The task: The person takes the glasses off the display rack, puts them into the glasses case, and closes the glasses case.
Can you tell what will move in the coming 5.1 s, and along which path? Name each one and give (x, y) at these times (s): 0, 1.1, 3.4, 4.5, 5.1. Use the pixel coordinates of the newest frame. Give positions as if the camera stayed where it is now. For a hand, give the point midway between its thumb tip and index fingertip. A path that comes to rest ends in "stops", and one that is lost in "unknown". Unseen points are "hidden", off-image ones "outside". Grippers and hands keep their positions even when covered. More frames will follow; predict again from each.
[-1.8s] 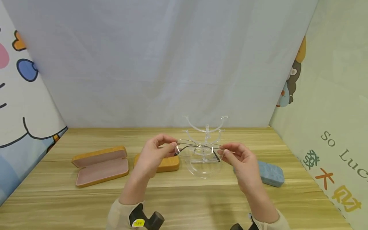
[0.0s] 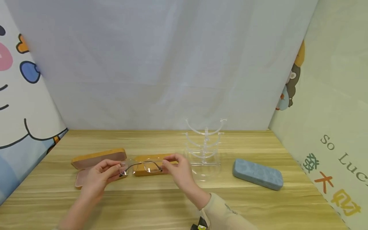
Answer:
thin metal-framed glasses: (142, 167) (110, 168) (99, 176) hidden hidden
left hand: (123, 161) (97, 163) (80, 161) (83, 169) (81, 169)
right hand: (163, 158) (133, 158) (120, 159) (121, 167) (124, 171)

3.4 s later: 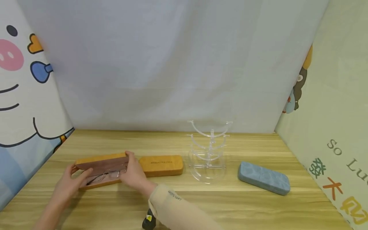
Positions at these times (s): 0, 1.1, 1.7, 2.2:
left hand: (87, 160) (89, 169) (87, 169) unknown
right hand: (126, 159) (126, 167) (129, 171) unknown

